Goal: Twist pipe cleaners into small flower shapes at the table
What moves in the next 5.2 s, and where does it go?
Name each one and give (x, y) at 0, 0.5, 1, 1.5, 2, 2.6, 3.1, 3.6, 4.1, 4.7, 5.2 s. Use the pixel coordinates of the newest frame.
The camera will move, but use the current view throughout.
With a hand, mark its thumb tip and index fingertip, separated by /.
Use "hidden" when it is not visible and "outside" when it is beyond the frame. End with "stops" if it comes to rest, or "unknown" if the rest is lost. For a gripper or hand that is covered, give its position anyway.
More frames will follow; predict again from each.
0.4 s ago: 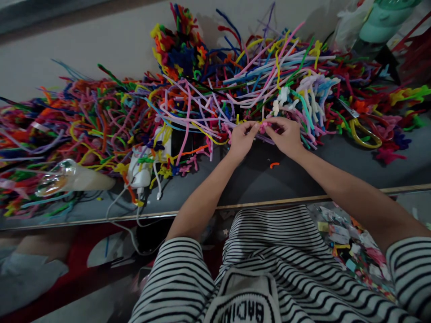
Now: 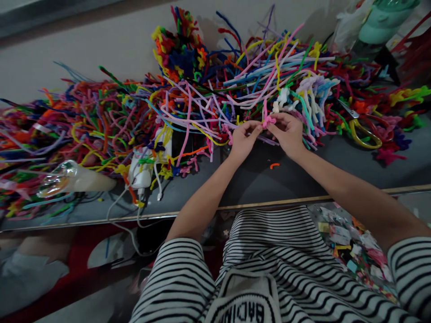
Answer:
pink pipe cleaner flower: (267, 120) (264, 124) (264, 125) (264, 123) (263, 124) (263, 123) (264, 121) (267, 122) (265, 126) (260, 129) (264, 126)
left hand: (262, 122)/(261, 126) (261, 124)/(260, 128) (259, 121)/(261, 127) (262, 131)/(259, 130) (257, 133)/(257, 136) (261, 129)/(260, 130) (261, 124)/(261, 126) (263, 124)/(261, 127) (262, 124)/(262, 130) (257, 116)/(257, 128) (261, 121)/(258, 120)
right hand: (264, 122)/(264, 118) (262, 125)/(263, 124) (261, 125)/(264, 125) (263, 123)/(265, 125) (261, 126)/(263, 126) (265, 119)/(264, 123) (263, 123)/(265, 119) (262, 125)/(263, 123) (260, 127)/(262, 129) (259, 130)/(256, 127) (261, 128)/(265, 131)

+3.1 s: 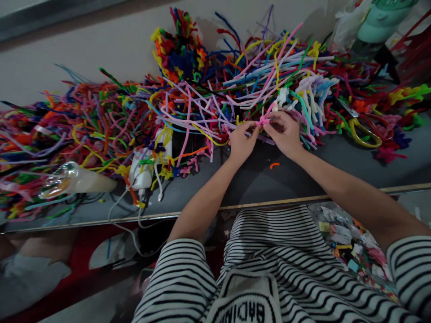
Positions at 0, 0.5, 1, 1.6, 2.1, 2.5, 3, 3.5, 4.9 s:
pink pipe cleaner flower: (264, 121) (266, 123) (264, 126) (260, 129) (264, 126) (263, 125) (264, 124) (265, 125) (259, 123)
left hand: (261, 125)/(260, 126) (262, 124)/(261, 127) (262, 125)/(261, 130) (256, 116)/(256, 128) (260, 121)/(258, 120) (262, 129)/(263, 120) (261, 127)/(258, 124) (260, 129)/(260, 126) (257, 119)/(259, 124)
right hand: (263, 124)/(265, 119) (262, 126)/(263, 123) (260, 128)/(262, 129) (259, 131)/(256, 128) (261, 128)/(265, 131) (261, 127)/(265, 131) (263, 124)/(266, 134) stops

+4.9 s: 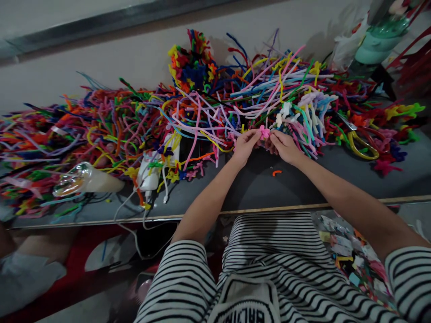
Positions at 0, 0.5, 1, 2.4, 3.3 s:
pink pipe cleaner flower: (264, 133) (264, 138) (262, 135) (265, 141) (258, 150)
left hand: (261, 130)/(263, 133) (265, 134)/(263, 137) (265, 132)/(262, 137) (262, 149)/(265, 140) (255, 142)/(261, 145)
right hand: (269, 135)/(268, 144) (272, 130)/(270, 138) (271, 129)/(271, 136) (262, 140)/(265, 143) (269, 145)/(263, 146)

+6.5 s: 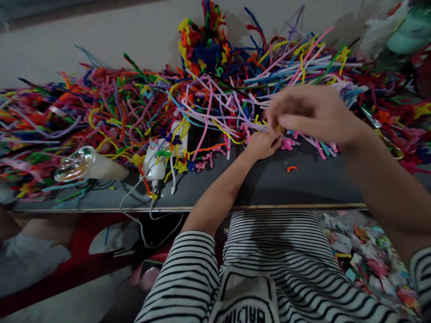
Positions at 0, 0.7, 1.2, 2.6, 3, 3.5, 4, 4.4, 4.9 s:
pink pipe cleaner flower: (288, 144) (288, 144) (288, 144) (263, 128) (255, 130) hidden hidden hidden hidden
long lavender pipe cleaner: hidden (253, 90) outside (321, 149) (321, 149) (321, 149) (326, 152) stops
left hand: (280, 139)/(280, 138) (278, 138)/(279, 137) (279, 137)/(277, 134) (269, 124)/(265, 134) (259, 127)/(255, 128) (263, 128)/(258, 135) (280, 132)/(277, 129) (279, 131)/(280, 136) (288, 129)/(289, 132)
right hand: (274, 118)/(265, 117) (268, 87)/(268, 95) (250, 63)/(238, 73) (295, 128)/(289, 129) (287, 135)/(282, 137) (283, 140)/(279, 140) (285, 138)/(282, 138) (290, 131)/(285, 131) (289, 132)/(282, 132)

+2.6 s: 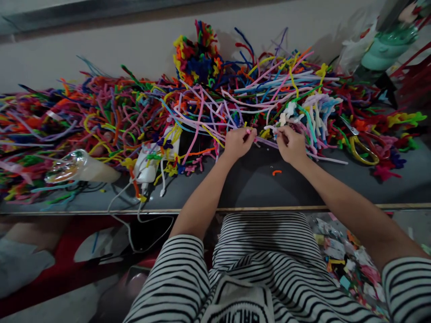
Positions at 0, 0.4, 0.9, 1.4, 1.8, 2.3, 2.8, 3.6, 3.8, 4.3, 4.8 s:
long lavender pipe cleaner: (303, 153) (304, 153) (304, 154) (308, 156) (308, 155) (308, 157) (305, 156) (308, 157) (317, 156) (325, 153) (315, 155)
left hand: (255, 130)/(252, 139) (248, 132)/(244, 133) (251, 133)/(247, 140) (265, 137)/(263, 134) (265, 136)/(266, 141) (272, 135)/(274, 137) (266, 135)/(270, 134) (263, 137)/(268, 136) (263, 136)/(269, 131) (263, 146)/(269, 145) (268, 141)/(265, 149)
right hand: (278, 134)/(274, 135) (272, 140)/(268, 142) (269, 145)/(267, 145) (271, 143)/(270, 143) (275, 137)/(271, 136) (274, 137)/(268, 137) (270, 141)/(268, 147) (267, 137)/(269, 143) (268, 141)/(268, 143) (269, 150)/(269, 152) (271, 146)/(268, 148)

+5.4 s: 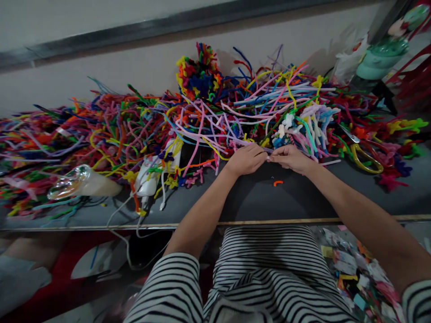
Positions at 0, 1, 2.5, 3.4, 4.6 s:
long lavender pipe cleaner: (322, 164) (317, 167) (319, 166) (318, 167) (277, 141)
left hand: (265, 158)/(265, 160) (267, 145)/(268, 148) (270, 153)/(266, 157) (269, 145)/(271, 147) (273, 145)/(268, 152)
right hand: (266, 159)/(268, 162) (264, 154)/(267, 157) (262, 160)/(267, 162) (265, 152)/(268, 156) (280, 140)/(277, 134)

